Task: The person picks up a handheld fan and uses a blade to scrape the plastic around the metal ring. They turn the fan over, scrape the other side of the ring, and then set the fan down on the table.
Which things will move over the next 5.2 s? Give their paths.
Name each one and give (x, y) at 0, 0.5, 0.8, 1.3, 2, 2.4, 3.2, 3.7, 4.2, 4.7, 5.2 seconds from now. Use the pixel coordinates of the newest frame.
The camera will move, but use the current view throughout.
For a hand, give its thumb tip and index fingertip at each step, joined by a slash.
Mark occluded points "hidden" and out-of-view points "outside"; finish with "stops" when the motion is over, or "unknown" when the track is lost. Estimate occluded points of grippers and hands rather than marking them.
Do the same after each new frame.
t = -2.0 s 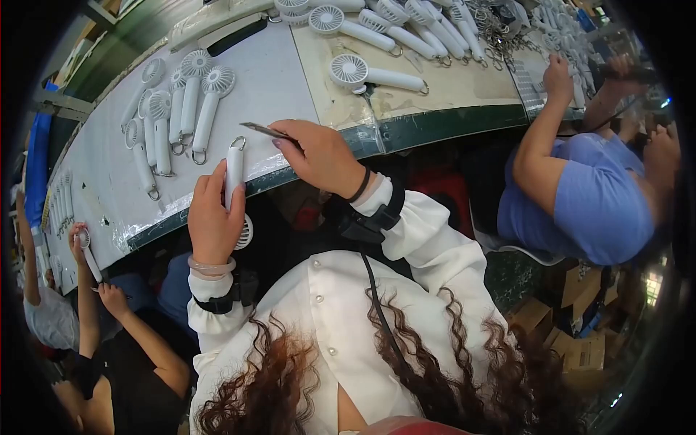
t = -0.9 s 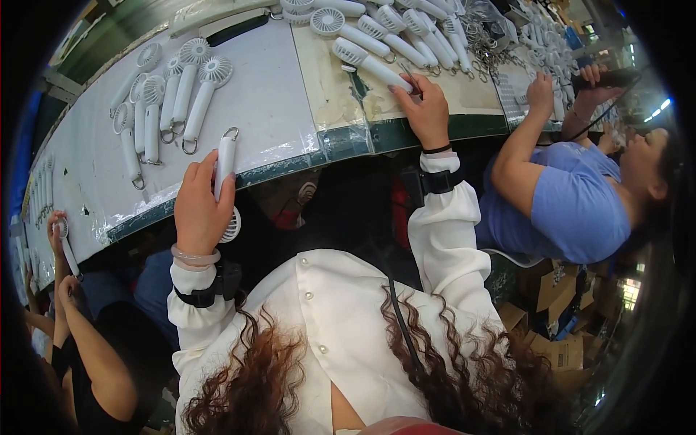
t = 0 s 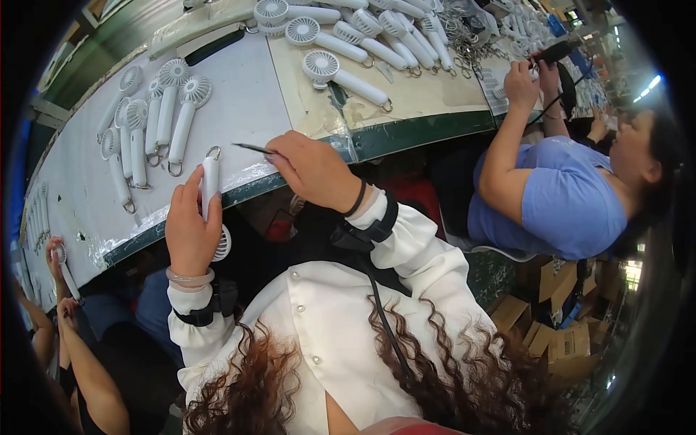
slim metal utility knife: (262, 150) (251, 159) (245, 159) (246, 164) (244, 166) (244, 166) (243, 161) (242, 164) (243, 166) (249, 159) (241, 165)
right hand: (276, 160)/(269, 149) (272, 165)/(253, 152) (265, 165)/(245, 153) (269, 171)/(247, 158) (271, 174)/(244, 160) (269, 175)/(243, 161) (267, 169)/(245, 155) (266, 171)/(241, 157) (268, 173)/(244, 162) (274, 167)/(250, 155) (265, 171)/(242, 160)

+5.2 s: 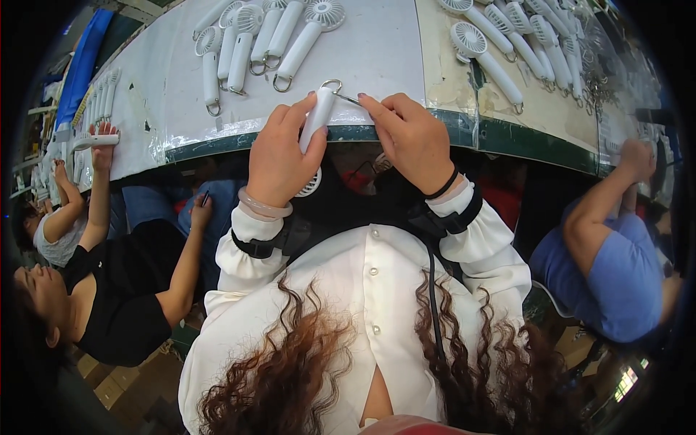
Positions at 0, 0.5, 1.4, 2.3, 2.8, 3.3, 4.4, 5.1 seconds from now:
white handheld fan with metal ring: (311, 133) (310, 133) (311, 103) (331, 46) (325, 51) (316, 35) (322, 53) (321, 112)
slim metal utility knife: (360, 104) (361, 105) (392, 53) (422, 53) (417, 54) (415, 54) (415, 55) (411, 52)
left hand: (320, 134)/(314, 100) (320, 132)/(315, 100) (257, 84)/(310, 74) (334, 36)/(337, 25) (329, 63)/(327, 47) (325, 39)/(325, 44) (337, 64)/(330, 56) (348, 105)/(351, 87)
right hand: (382, 121)/(363, 99) (386, 123)/(364, 103) (372, 63)/(356, 70) (402, 64)/(391, 53) (399, 65)/(386, 55) (397, 65)/(386, 54) (399, 67)/(387, 56) (389, 63)/(378, 56)

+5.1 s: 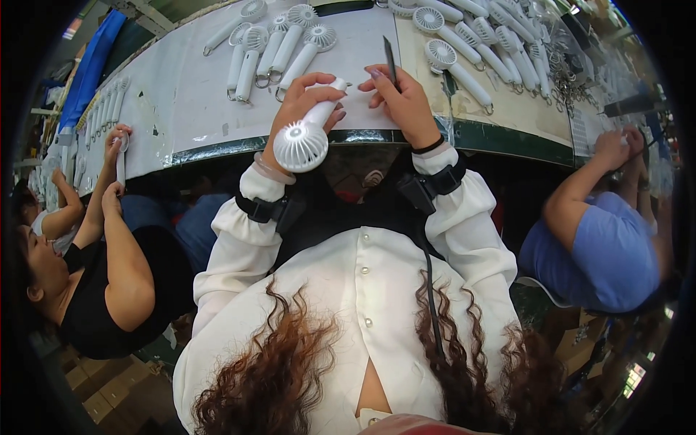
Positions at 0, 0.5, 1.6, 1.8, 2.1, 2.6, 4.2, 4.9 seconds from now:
white handheld fan with metal ring: (316, 117) (348, 130) (323, 143) (312, 151) (307, 159) stops
slim metal utility knife: (391, 66) (391, 64) (374, 79) (357, 120) (349, 134) stops
left hand: (339, 112)/(342, 95) (341, 129)/(341, 97) (337, 145)/(332, 124) (324, 153)/(316, 127) (320, 160)/(309, 138) stops
right hand: (373, 76)/(365, 71) (366, 68)/(354, 64) (370, 94)/(361, 85) (374, 129)/(362, 112) (373, 145)/(355, 127) (371, 151)/(350, 127) stops

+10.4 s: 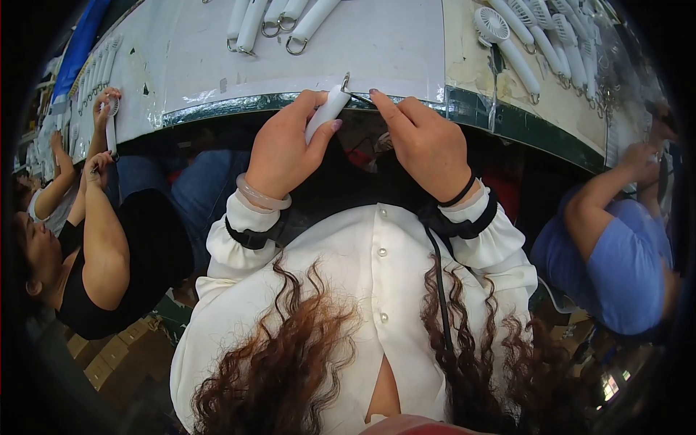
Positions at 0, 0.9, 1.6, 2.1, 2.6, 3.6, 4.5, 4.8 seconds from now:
white handheld fan with metal ring: (319, 124) (318, 123) (318, 123) (318, 122) (319, 121) (321, 119) (343, 21) outside
slim metal utility knife: hidden (377, 102) (374, 106) (374, 107) (385, 92) (409, 61) (381, 4) outside

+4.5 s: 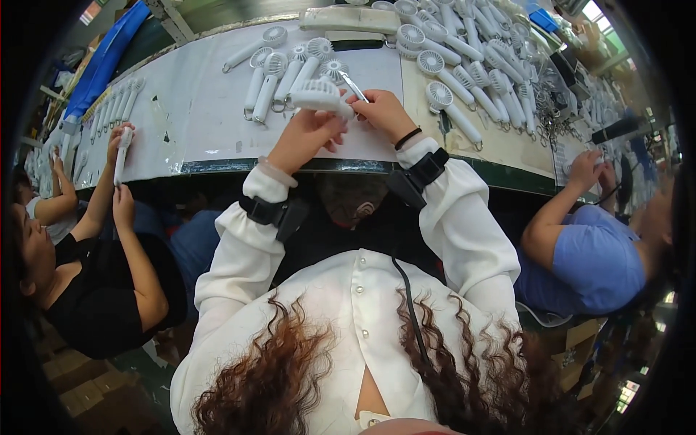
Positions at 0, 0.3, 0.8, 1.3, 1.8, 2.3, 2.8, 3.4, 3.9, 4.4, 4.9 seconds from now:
white handheld fan with metal ring: (328, 103) (337, 83) (342, 86) (344, 87) (345, 90) (341, 84) (342, 88) stops
slim metal utility knife: (356, 89) (386, 79) (400, 90) stops
left hand: (334, 110)/(342, 105) (350, 92)/(336, 93) (352, 99)/(332, 102) (353, 104)/(331, 107) (357, 109)/(331, 106) (356, 101)/(337, 98) (356, 103)/(337, 100) (361, 109)/(334, 99) (362, 114)/(330, 96) (359, 126)/(317, 96) (352, 135)/(310, 105)
right hand: (352, 104)/(347, 105) (377, 90)/(370, 88) (386, 101)/(381, 94) stops

